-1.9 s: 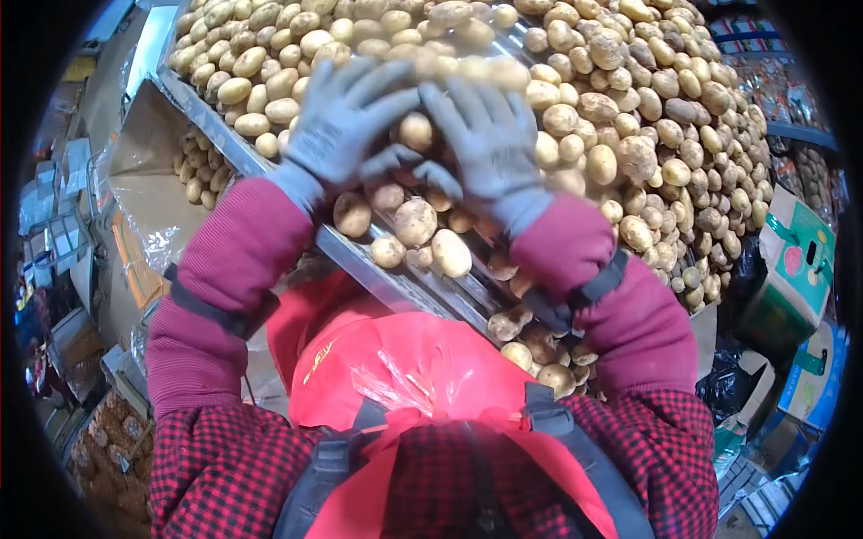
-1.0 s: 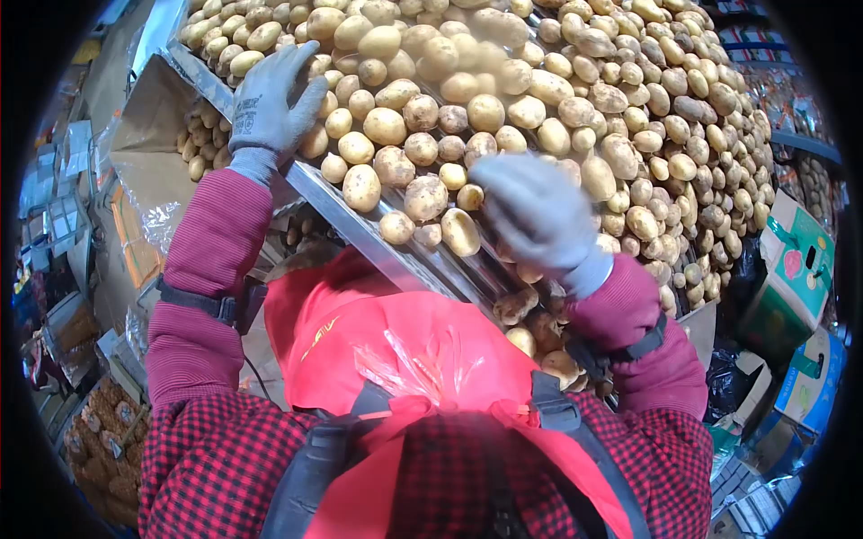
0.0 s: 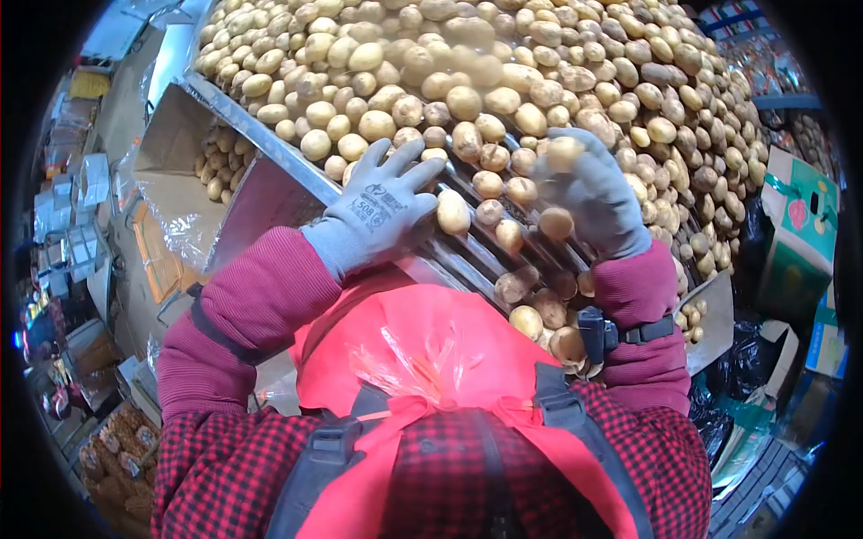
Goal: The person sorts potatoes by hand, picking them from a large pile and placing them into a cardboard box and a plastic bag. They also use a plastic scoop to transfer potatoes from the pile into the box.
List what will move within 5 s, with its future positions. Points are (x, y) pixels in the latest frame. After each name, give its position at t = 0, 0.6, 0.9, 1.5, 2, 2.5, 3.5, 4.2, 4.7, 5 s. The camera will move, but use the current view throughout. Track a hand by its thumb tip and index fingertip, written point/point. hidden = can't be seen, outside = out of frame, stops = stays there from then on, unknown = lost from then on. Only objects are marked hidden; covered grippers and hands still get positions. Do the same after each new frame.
handful of small potatoes: (561, 155) (550, 230) (505, 213) (580, 125) (624, 72) (616, 69) stops
smooth yellow potato: hidden hidden hidden hidden hidden (587, 1) (378, 26) hidden hidden hidden
left hand: (423, 225)/(428, 204) (427, 217)/(454, 184) (425, 194)/(442, 158) (458, 145)/(478, 57) outside (592, 18)/(575, 6) (384, 30)/(390, 21) (474, 16)/(507, 12) (517, 1)/outside (508, 40)/(514, 36)
right hand: (575, 154)/(548, 138) (545, 200)/(521, 192) (505, 180)/(477, 181) (457, 118)/(440, 110) (650, 55)/(618, 30) (641, 60)/(609, 38) (653, 73)/(622, 45) (603, 73)/(640, 55) (617, 63)/(619, 42) (647, 68)/(617, 42)

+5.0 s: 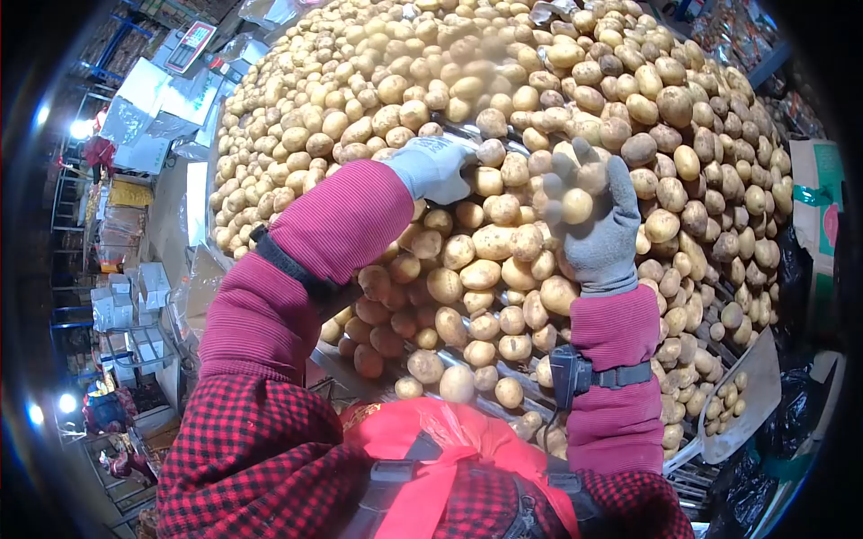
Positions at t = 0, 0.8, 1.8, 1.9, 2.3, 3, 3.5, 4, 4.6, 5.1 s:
handful of small potatoes: (584, 193) (618, 193) (673, 195) (673, 194) (677, 195) (673, 195) (680, 197) (683, 199) (683, 195) (690, 200)
large oblong yellow potato: hidden hidden hidden hidden hidden (453, 164) (453, 164) (447, 195) (590, 260) (526, 281)
left hand: (466, 185)/(474, 170) (604, 135)/(600, 97) (404, 216)/(406, 187) (364, 212)/(367, 180) (583, 218)/(592, 174) (438, 282)/(444, 233) (435, 172)/(447, 131) (448, 213)/(461, 196) (584, 278)/(618, 249) (527, 290)/(557, 262)
right hand: (621, 166)/(577, 146) (663, 167)/(625, 134) (714, 184)/(693, 142) (716, 184)/(693, 141) (720, 186)/(697, 141) (716, 187)/(690, 142) (724, 187)/(701, 142) (723, 192)/(699, 147) (722, 190)/(697, 145) (730, 198)/(708, 153)

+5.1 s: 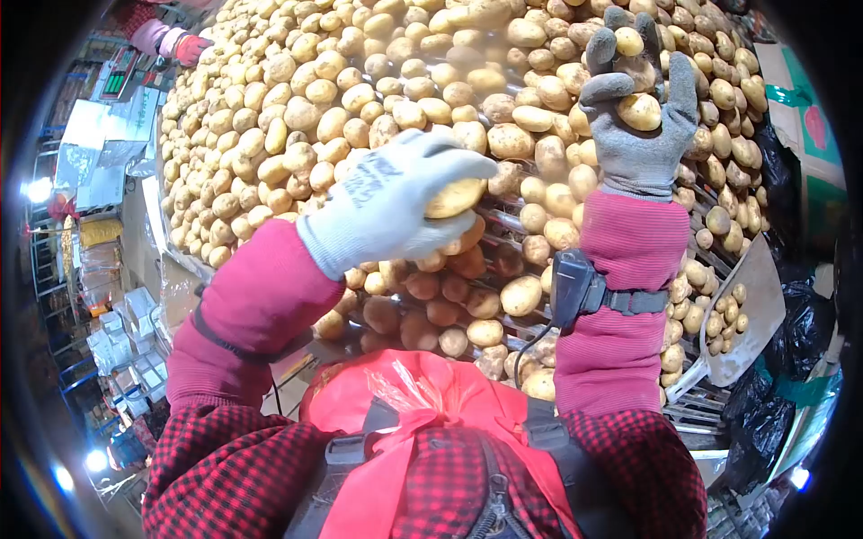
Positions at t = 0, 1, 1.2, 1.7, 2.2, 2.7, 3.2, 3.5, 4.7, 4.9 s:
handful of small potatoes: (636, 78) (533, 84) (517, 94) (315, 298) (350, 363) (357, 362) stops
large oblong yellow potato: (454, 197) (269, 400) (318, 452) (346, 485) (360, 490) (360, 489) (373, 474) (364, 471) (310, 472) (299, 458)
left hand: (459, 207)/(486, 167) (246, 412)/(256, 373) (305, 460)/(305, 426) (329, 490)/(335, 467) (341, 494)/(344, 471) (341, 485)/(351, 474) (360, 472)/(361, 457) (352, 478)/(351, 456) (307, 478)/(300, 464) (290, 464)/(284, 447)
right hand: (686, 71)/(646, 23) (564, 42)/(504, 24) (530, 47)/(477, 44) (272, 283)/(228, 268) (317, 348)/(292, 346) (330, 344)/(306, 351) (332, 336)/(309, 343) (328, 343)/(303, 343) (331, 333)/(307, 334) (329, 333)/(305, 334)

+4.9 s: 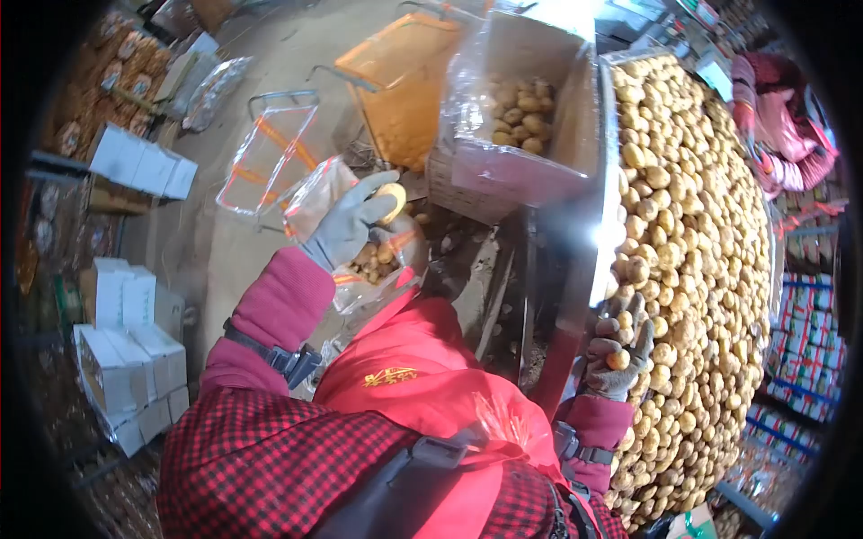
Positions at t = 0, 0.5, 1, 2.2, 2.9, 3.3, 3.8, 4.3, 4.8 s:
handful of small potatoes: (622, 341) (626, 344) (633, 391) hidden hidden hidden hidden hidden hidden
oval tan potato: hidden hidden hidden hidden (624, 355) (604, 282) hidden hidden hidden
left hand: (392, 196)/(396, 176) (570, 198)/(564, 153) (628, 401)/(664, 370) (627, 361)/(648, 346) (618, 380)/(653, 342) (629, 260)/(628, 256) (589, 140)/(577, 107) (631, 378)/(663, 378) (629, 362)/(662, 357)
right hand: (651, 325)/(640, 295) (660, 339)/(646, 309) (641, 382)/(655, 357) (627, 429)/(654, 415) (636, 375)/(643, 351) (671, 401)/(667, 385) (669, 403)/(666, 389) (557, 486)/(599, 476) (610, 405)/(654, 407)

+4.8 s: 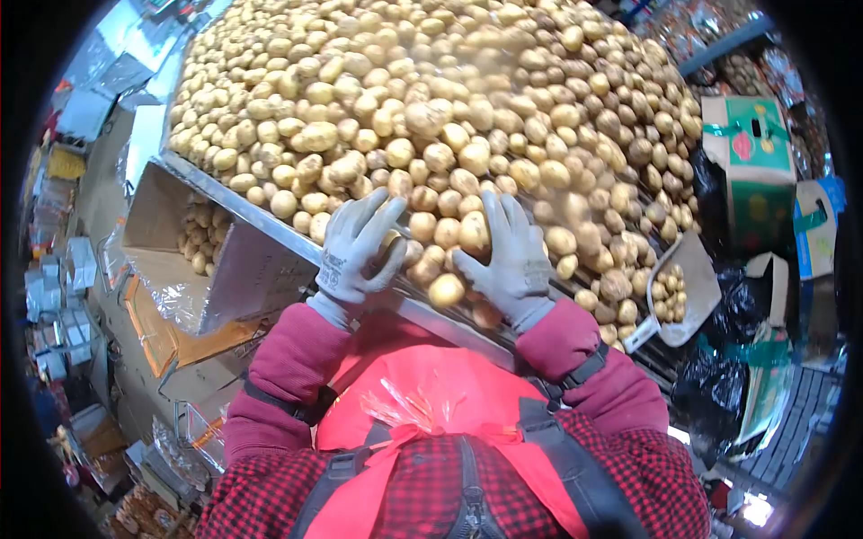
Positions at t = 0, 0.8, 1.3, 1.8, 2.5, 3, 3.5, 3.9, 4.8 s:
long yellow potato: hidden hidden hidden hidden (563, 204) (555, 191) (566, 172) stops
left hand: (394, 242)/(395, 198) (322, 189)/(307, 153) (322, 188)/(307, 154) (330, 195)/(322, 160) (333, 196)/(328, 161) (333, 194)/(329, 161) (332, 193)/(327, 161) (331, 194)/(324, 161) (524, 141)/(540, 130)
right hand: (461, 260)/(490, 195) (370, 105)/(398, 60) (351, 41)/(365, 15) (606, 158)/(626, 169) (405, 173)/(420, 134) (559, 191)/(561, 176) (542, 164)/(538, 154) (533, 160)/(535, 156) (603, 159)/(598, 146)

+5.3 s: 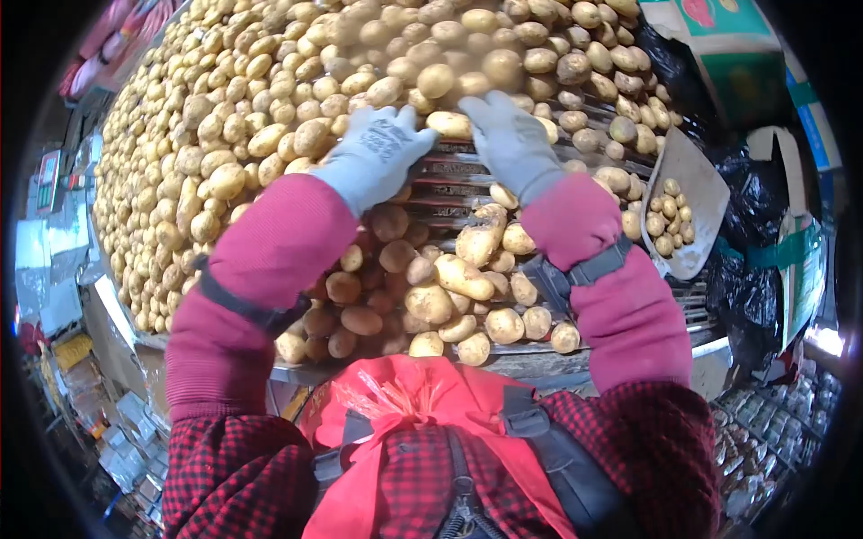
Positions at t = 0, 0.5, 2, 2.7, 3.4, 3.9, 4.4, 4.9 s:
light yellow potato: hidden hidden hidden (280, 239) (261, 234) (260, 230) (248, 242) (329, 275)
left hand: (409, 163)/(421, 136) (408, 156)/(412, 138) (397, 154)/(395, 140) (277, 232)/(277, 218) (274, 255)/(264, 232) (267, 250)/(259, 231) (264, 258)/(251, 236) (345, 286)/(330, 237)
right hand: (477, 123)/(467, 108) (501, 122)/(496, 106) (475, 140)/(471, 149) (426, 213)/(421, 217) (376, 191)/(368, 168) (369, 181)/(370, 163) (372, 204)/(375, 175) (352, 306)/(333, 223)

